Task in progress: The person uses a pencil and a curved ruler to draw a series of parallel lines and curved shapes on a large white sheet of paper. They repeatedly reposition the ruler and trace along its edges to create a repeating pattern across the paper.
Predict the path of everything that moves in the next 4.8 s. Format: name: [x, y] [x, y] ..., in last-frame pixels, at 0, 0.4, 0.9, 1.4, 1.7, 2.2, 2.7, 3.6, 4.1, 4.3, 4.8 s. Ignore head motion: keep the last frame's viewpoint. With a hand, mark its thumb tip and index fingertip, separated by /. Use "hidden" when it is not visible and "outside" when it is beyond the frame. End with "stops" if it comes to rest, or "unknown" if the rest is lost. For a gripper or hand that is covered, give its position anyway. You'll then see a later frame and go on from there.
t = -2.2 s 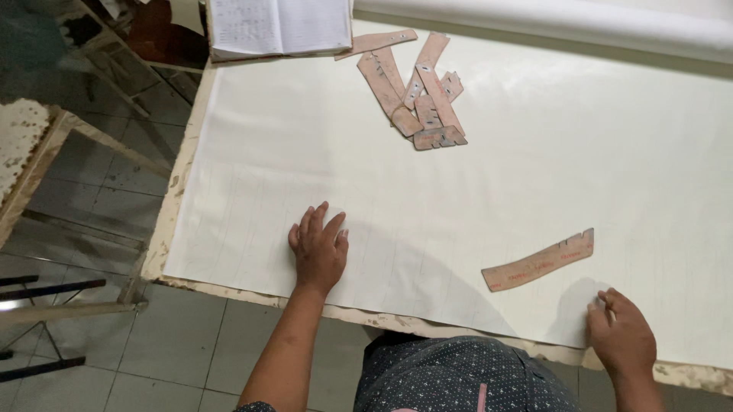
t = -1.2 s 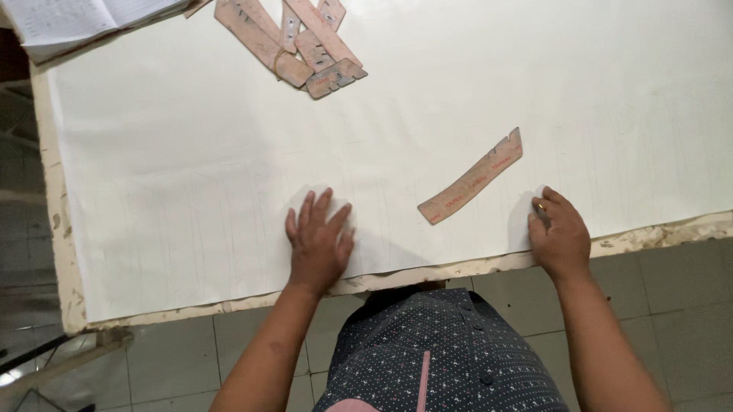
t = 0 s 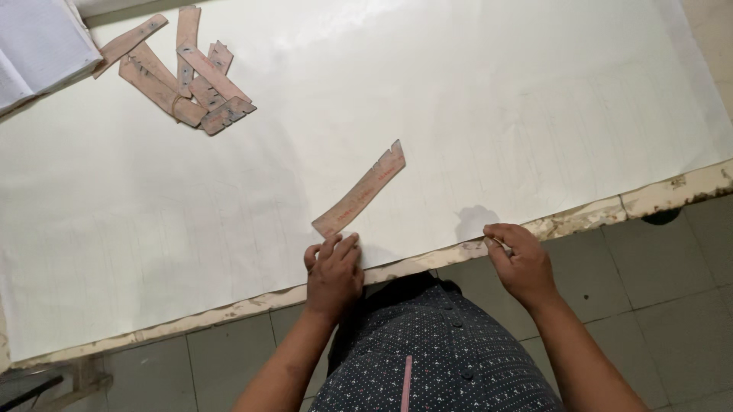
thin yellow pencil: [502, 245] [568, 247] [598, 240] hidden hidden hidden [663, 180] [658, 186] [689, 129] [677, 91] [667, 55]
left hand: [357, 264]/[358, 247] [442, 255]/[436, 231] [493, 237]/[489, 214] [516, 212]/[516, 196] [542, 204]/[556, 180] [568, 183]/[565, 173] [569, 181]/[568, 170] [571, 178]/[569, 170] [555, 158]/[549, 139] stops
right hand: [489, 240]/[486, 231] [557, 249]/[551, 238] [588, 239]/[581, 229] [564, 217]/[557, 203] [571, 218]/[558, 203] [636, 168]/[622, 162] [647, 177]/[638, 178] [635, 184]/[632, 181] [662, 127]/[661, 125] [655, 89]/[653, 86] [643, 55]/[643, 54]

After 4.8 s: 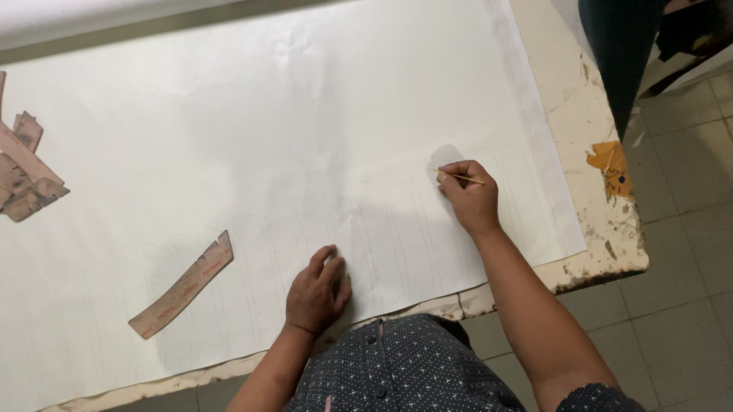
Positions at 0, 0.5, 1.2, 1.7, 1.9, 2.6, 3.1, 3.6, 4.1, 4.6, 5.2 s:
thin yellow pencil: [463, 177] [449, 173] [484, 207] [513, 298] [514, 298] [538, 224] [520, 162] [516, 153] [590, 225] [586, 270] [590, 250]
right hand: [440, 175]/[443, 173] [432, 171]/[434, 170] [464, 205]/[468, 205] [492, 290]/[495, 288] [492, 290]/[494, 288] [516, 217]/[520, 215] [504, 158]/[506, 155] [501, 149]/[504, 149] [563, 218]/[569, 218] [562, 261]/[565, 260] [575, 243]/[567, 244]

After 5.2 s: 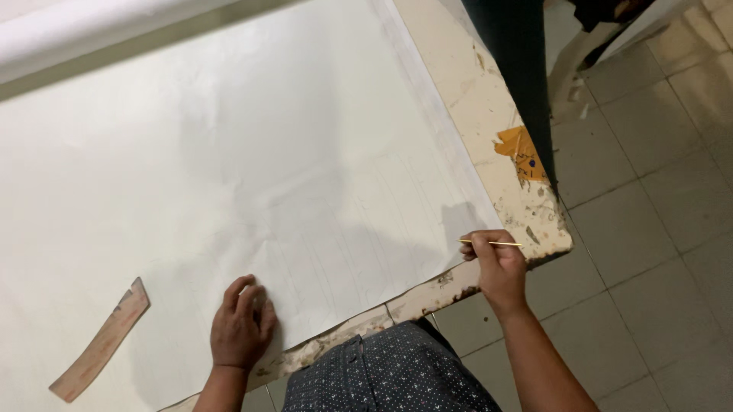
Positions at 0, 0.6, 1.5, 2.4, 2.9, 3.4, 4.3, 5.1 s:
thin yellow pencil: [491, 243] [455, 263] [401, 294] hidden hidden hidden hidden hidden
large white sheet on a roll: [97, 252] [97, 252] [97, 252] [97, 252] [97, 252] [97, 252] [81, 250] [146, 257]
left hand: [267, 304]/[257, 290] [236, 302]/[237, 292] [225, 296]/[232, 290] [201, 337]/[203, 326] [80, 389]/[45, 368] [60, 400]/[28, 372] outside outside
right hand: [477, 238]/[470, 240] [410, 261]/[406, 245] [392, 293]/[392, 274] [393, 291]/[402, 266] [298, 311]/[301, 292] [233, 296]/[235, 272] [77, 342]/[105, 309] [95, 375]/[122, 342]

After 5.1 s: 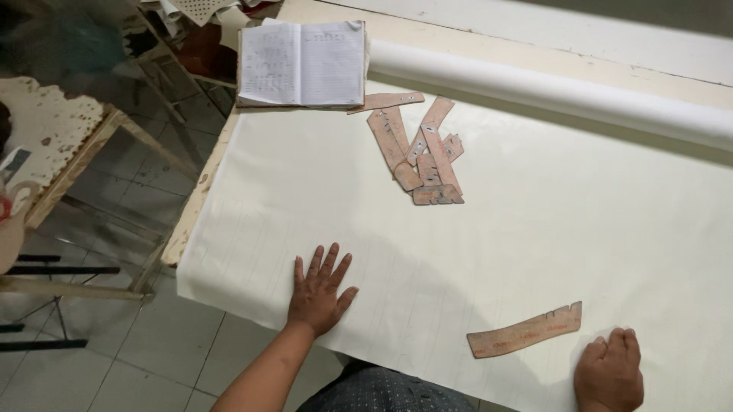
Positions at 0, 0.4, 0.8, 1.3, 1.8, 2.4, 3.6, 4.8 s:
curved brown cardboard template with notches: [526, 333] [525, 332] [503, 322] [366, 244] [314, 204] [309, 199] [276, 152] [287, 164]
thin yellow pencil: hidden hidden hidden hidden [324, 224] [323, 223] [364, 56] hidden
open notebook: [301, 65] [301, 65] [301, 65] [301, 65] [305, 71] [320, 23] [319, 73] [339, 58]
large white sheet on a roll: [550, 252] [546, 252] [509, 247] [509, 247] [509, 247] [509, 247] [513, 202] [526, 261]
left hand: [355, 290]/[348, 256] [346, 312]/[345, 269] [288, 284]/[301, 262] [202, 182]/[205, 161] [277, 91]/[285, 66] [292, 49]/[304, 17] [283, 97]/[295, 89] [281, 71]/[283, 56]
right hand: [601, 333]/[620, 322] [515, 333]/[555, 341] [466, 310]/[504, 340] [343, 265]/[359, 269] [309, 221]/[327, 225] [308, 220]/[322, 227] [360, 53]/[366, 55] [285, 206]/[305, 184]

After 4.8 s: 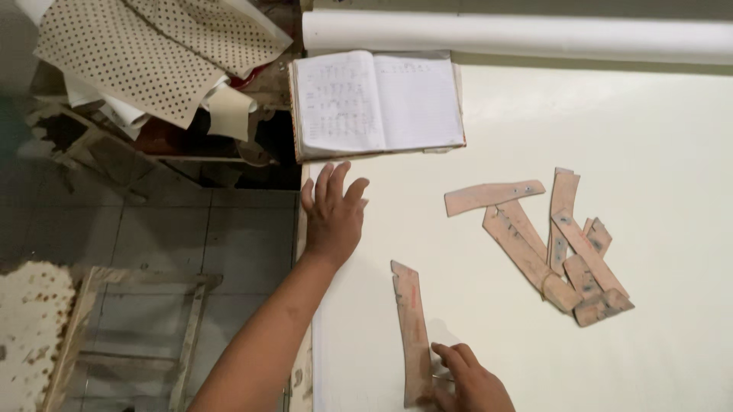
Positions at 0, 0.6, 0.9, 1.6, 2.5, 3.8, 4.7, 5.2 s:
curved brown cardboard template with notches: [413, 332] [372, 337] [348, 344] [328, 317] [352, 340] [344, 340] stops
thin yellow pencil: hidden [391, 360] [382, 362] [393, 326] hidden hidden hidden hidden
left hand: [365, 201]/[366, 180] [340, 384]/[339, 348] [340, 395]/[344, 367] [335, 384]/[320, 340] [345, 378]/[345, 327] stops
right hand: [430, 391]/[432, 341] [382, 383]/[389, 336] [375, 380]/[371, 337] [376, 331]/[372, 318] [372, 382]/[373, 332] [365, 378]/[367, 331] stops

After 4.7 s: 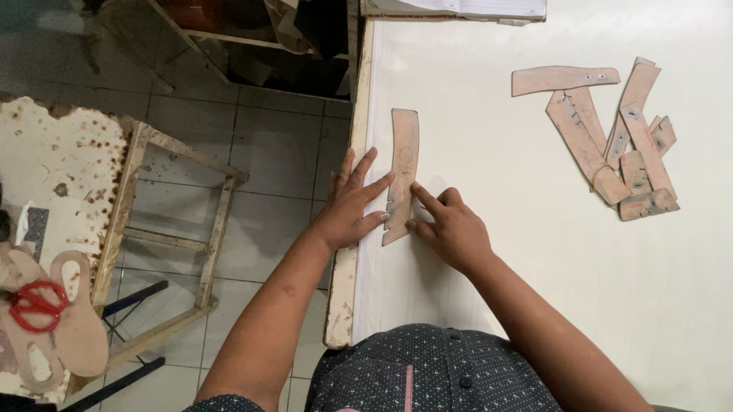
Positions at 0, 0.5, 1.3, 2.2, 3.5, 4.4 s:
curved brown cardboard template with notches: [403, 175] [403, 175] [404, 173] [407, 157] [405, 170] [406, 173]
thin yellow pencil: hidden hidden hidden hidden [418, 102] [416, 220]
left hand: [388, 219]/[396, 177] [388, 219]/[393, 177] [396, 215]/[402, 205] [425, 231]/[419, 208] [393, 188]/[397, 169] [396, 205]/[405, 160]
right hand: [410, 224]/[416, 185] [411, 223]/[417, 185] [422, 225]/[419, 187] [385, 187]/[388, 184] [417, 94]/[417, 95] [421, 228]/[420, 222]

